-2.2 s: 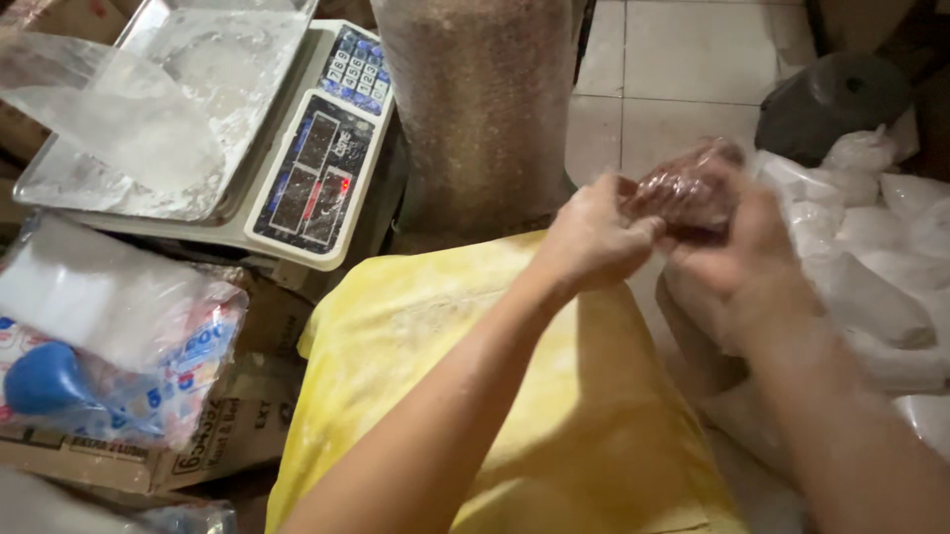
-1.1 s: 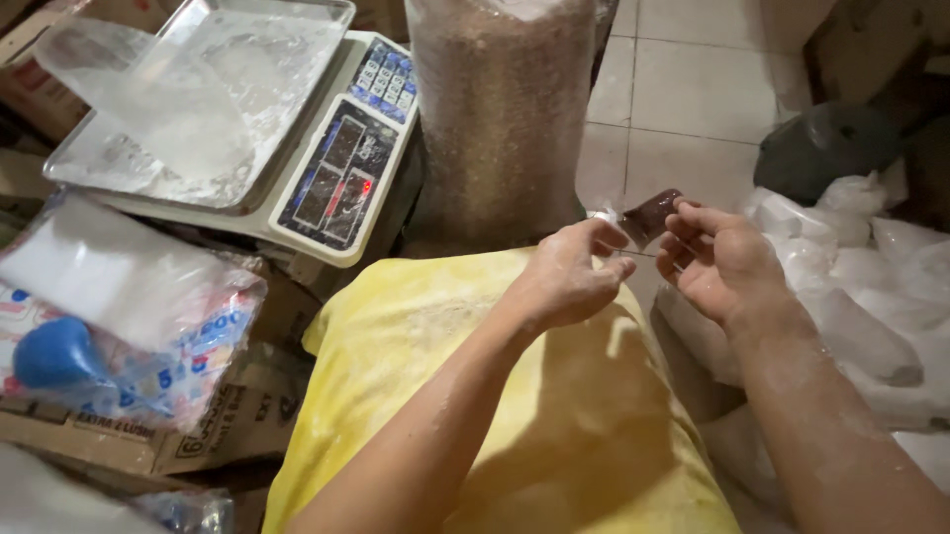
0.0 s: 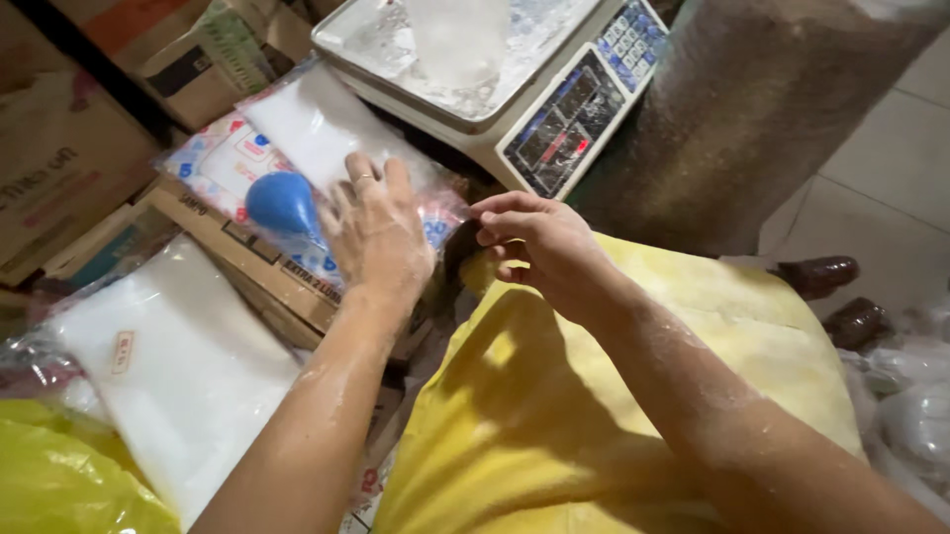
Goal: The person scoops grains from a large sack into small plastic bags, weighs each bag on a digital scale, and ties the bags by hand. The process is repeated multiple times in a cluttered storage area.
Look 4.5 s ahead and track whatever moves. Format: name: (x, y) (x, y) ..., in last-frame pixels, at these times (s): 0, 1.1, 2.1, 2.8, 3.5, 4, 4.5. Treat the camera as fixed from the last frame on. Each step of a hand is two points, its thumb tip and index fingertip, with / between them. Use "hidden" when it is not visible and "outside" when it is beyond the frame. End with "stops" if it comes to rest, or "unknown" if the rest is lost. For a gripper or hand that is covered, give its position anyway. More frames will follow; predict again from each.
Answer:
clear plastic bag for peanuts: hidden (423, 175) (514, 141) (528, 150) (504, 172) (557, 107) outside
translucent plastic scoop: (457, 33) (457, 33) (457, 33) (457, 33) (457, 33) (450, 13) outside
left hand: (409, 221)/(388, 178) (428, 223)/(423, 170) (552, 151)/(537, 162) (531, 176)/(555, 157) (454, 198)/(477, 145) (511, 120)/(534, 74) outside
right hand: (487, 227)/(475, 222) (461, 165)/(458, 172) (531, 194)/(570, 138) (560, 176)/(575, 155) outside/(514, 30) (510, 10)/(512, 15) outside

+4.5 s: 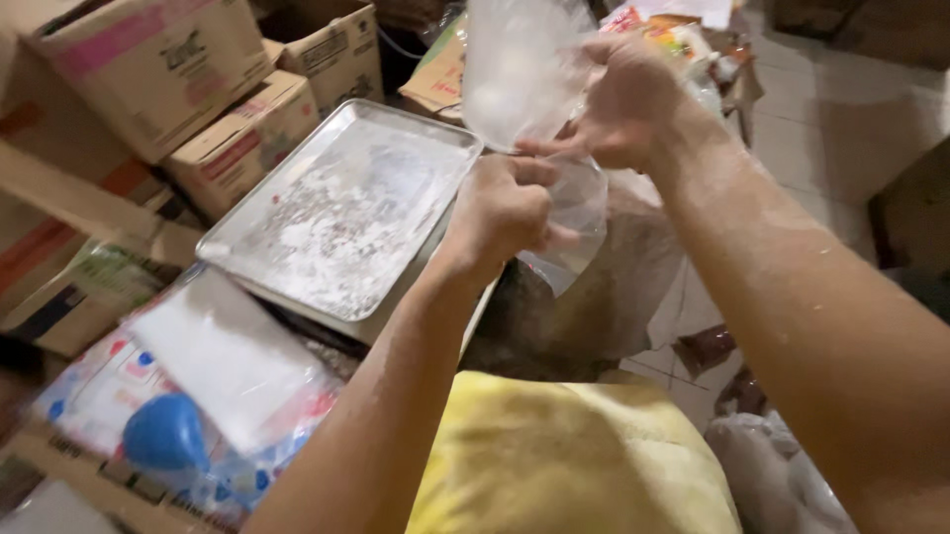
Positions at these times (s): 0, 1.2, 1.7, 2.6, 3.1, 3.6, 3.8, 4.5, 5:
clear plastic bag for peanuts: (568, 223) (572, 200) (565, 202) (557, 195) (545, 121) (620, 74) (628, 76) (659, 80) (656, 117)
translucent plastic scoop: (520, 71) (627, 103) (647, 92) (653, 127) (674, 79) (743, 8) (753, 2) outside (797, 15)
left hand: (531, 206)/(561, 175) (549, 189)/(567, 168) (537, 193)/(554, 167) (544, 185)/(542, 157) (606, 61)/(609, 58) (664, 43)/(659, 29) (665, 57)/(658, 28) (701, 55)/(697, 33) (688, 86)/(679, 61)
right hand: (582, 51)/(557, 83) (644, 134)/(648, 124) (644, 115)/(671, 65) (664, 132)/(652, 134) (722, 86)/(711, 75) outside outside outside outside

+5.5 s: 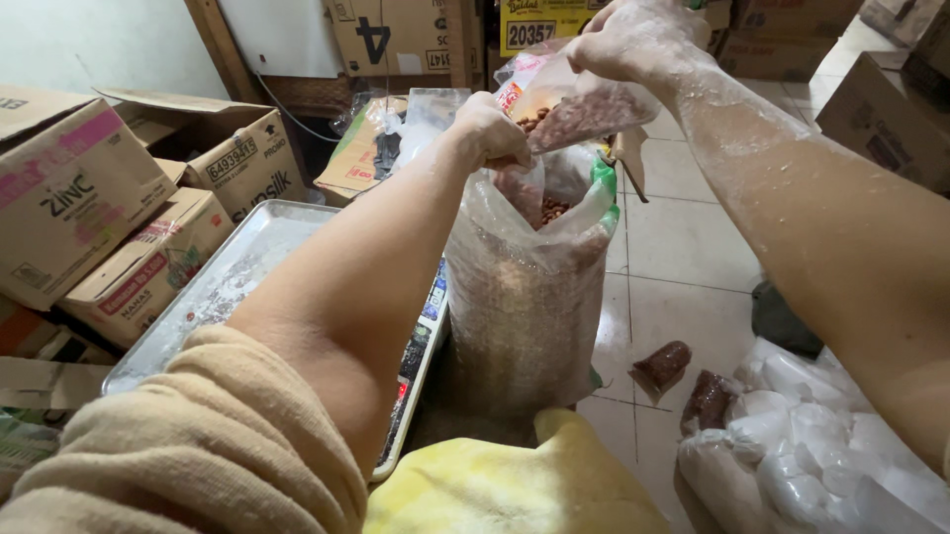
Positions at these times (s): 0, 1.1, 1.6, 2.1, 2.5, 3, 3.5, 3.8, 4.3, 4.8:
clear plastic bag for peanuts: (520, 187) (514, 188) (514, 190) (512, 195) (515, 192) (451, 74) (178, 193) (110, 199) (118, 148) (229, 344)
translucent plastic scoop: (582, 104) (574, 87) (581, 115) (582, 142) (604, 146) (505, 70) (283, 292) (271, 334) (298, 379) (250, 381)
left hand: (532, 159)/(522, 139) (525, 159)/(514, 149) (519, 163)/(510, 151) (492, 177)/(490, 168) (507, 130)/(496, 107) outside (54, 105)/(56, 110) outside (77, 175)/(88, 185) (163, 277)/(160, 294)
right hand: (578, 71)/(586, 46) (595, 22)/(613, 29) (596, 82)/(618, 49) (596, 134)/(623, 81) (632, 138)/(676, 122) (518, 75)/(532, 97) (301, 243)/(339, 247) (298, 297)/(317, 287) (308, 345)/(295, 340) (295, 349)/(281, 326)

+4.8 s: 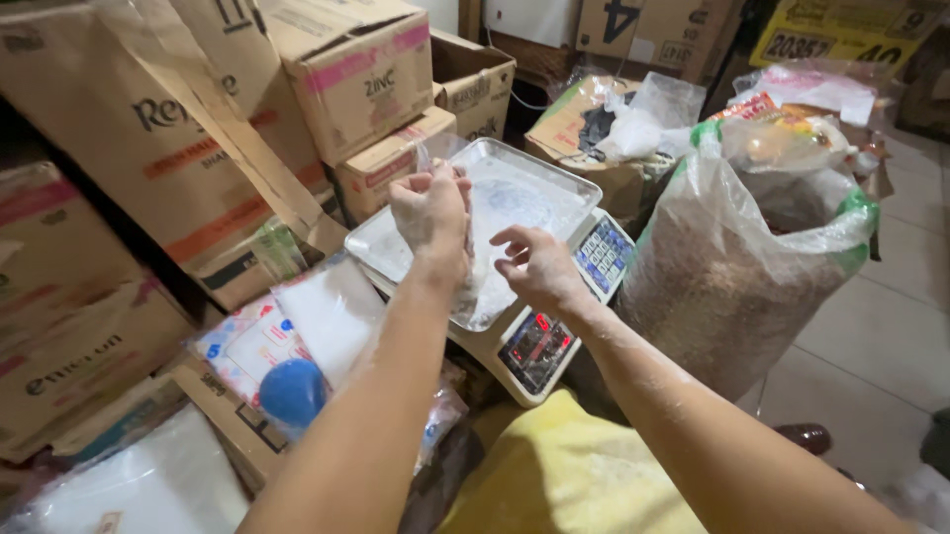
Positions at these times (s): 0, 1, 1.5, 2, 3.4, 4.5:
clear plastic bag for peanuts: (462, 237) (447, 203) (460, 213) (456, 212) (456, 234) (555, 202)
translucent plastic scoop: (478, 289) (478, 289) (478, 289) (478, 289) (478, 289) (465, 275)
left hand: (443, 165)/(433, 178) (443, 209)/(419, 212) (435, 115)/(397, 126) (465, 164)/(422, 140) (461, 174)/(459, 166) (470, 259)/(431, 196)
right hand: (500, 265)/(495, 243) (557, 272)/(548, 256) (470, 147)/(463, 140) (468, 167)/(481, 139) (457, 197)/(454, 182) (645, 72)/(619, 108)

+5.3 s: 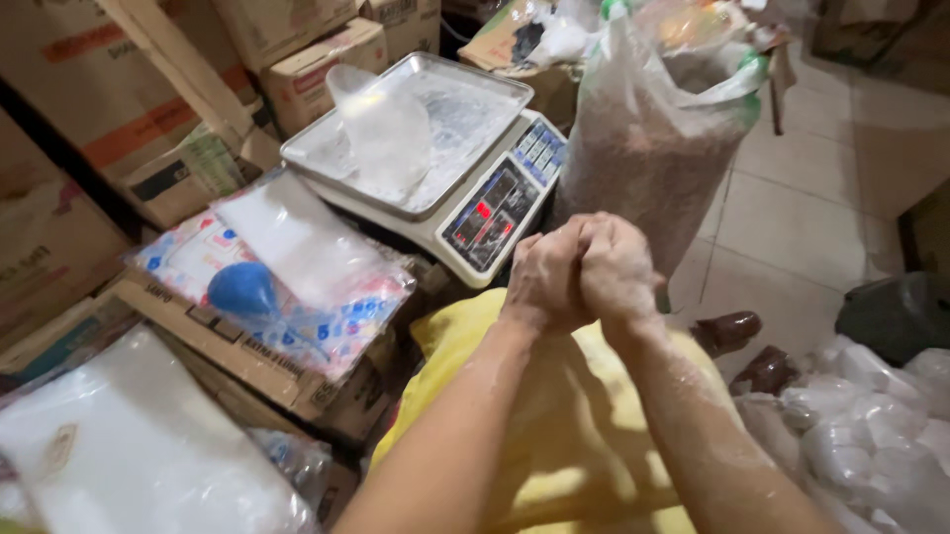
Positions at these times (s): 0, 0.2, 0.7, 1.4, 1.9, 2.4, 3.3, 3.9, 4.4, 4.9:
clear plastic bag for peanuts: (500, 226) (507, 269) (598, 278) (539, 277) (533, 293) (529, 302) (525, 302) (508, 301) (514, 309) (515, 288)
left hand: (608, 279)/(600, 220) (600, 289)/(603, 263) (621, 282)/(622, 262) (572, 207)/(582, 212) (582, 200)/(584, 177) (565, 229)/(580, 236) (561, 233)/(580, 236) (537, 223)/(546, 252) (560, 230)/(563, 248) (537, 229)/(545, 227)
right hand: (598, 216)/(575, 240) (606, 249)/(582, 271) (642, 255)/(624, 283) (580, 162)/(571, 160) (559, 221)/(551, 234) (555, 198)/(549, 222) (568, 202)/(537, 204) (608, 151)/(611, 161) (553, 212)/(566, 232) (550, 199)/(559, 258)

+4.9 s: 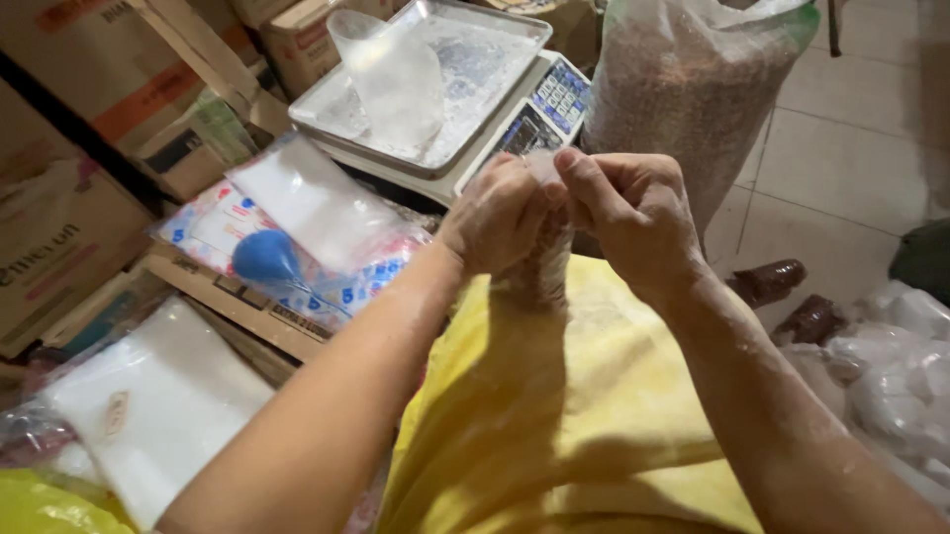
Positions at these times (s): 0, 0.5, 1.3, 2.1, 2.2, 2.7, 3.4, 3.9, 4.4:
clear plastic bag for peanuts: (534, 255) (552, 261) (560, 247) (546, 247) (532, 249) (519, 245) (356, 209) (313, 201) (361, 231)
left hand: (556, 190)/(565, 188) (578, 177)/(585, 197) (580, 201)/(592, 167) (575, 193)/(575, 185) (570, 187)/(573, 195) (531, 166)/(539, 187) (339, 128)/(368, 129) (282, 105)/(298, 110) (355, 108)/(345, 97)
right hand: (570, 154)/(582, 219) (674, 96)/(647, 115) (595, 149)/(572, 187) (608, 122)/(591, 141) (612, 124)/(592, 140) (567, 109)/(551, 123) (389, 132)/(317, 87) (313, 89)/(282, 61) (382, 162)/(386, 164)

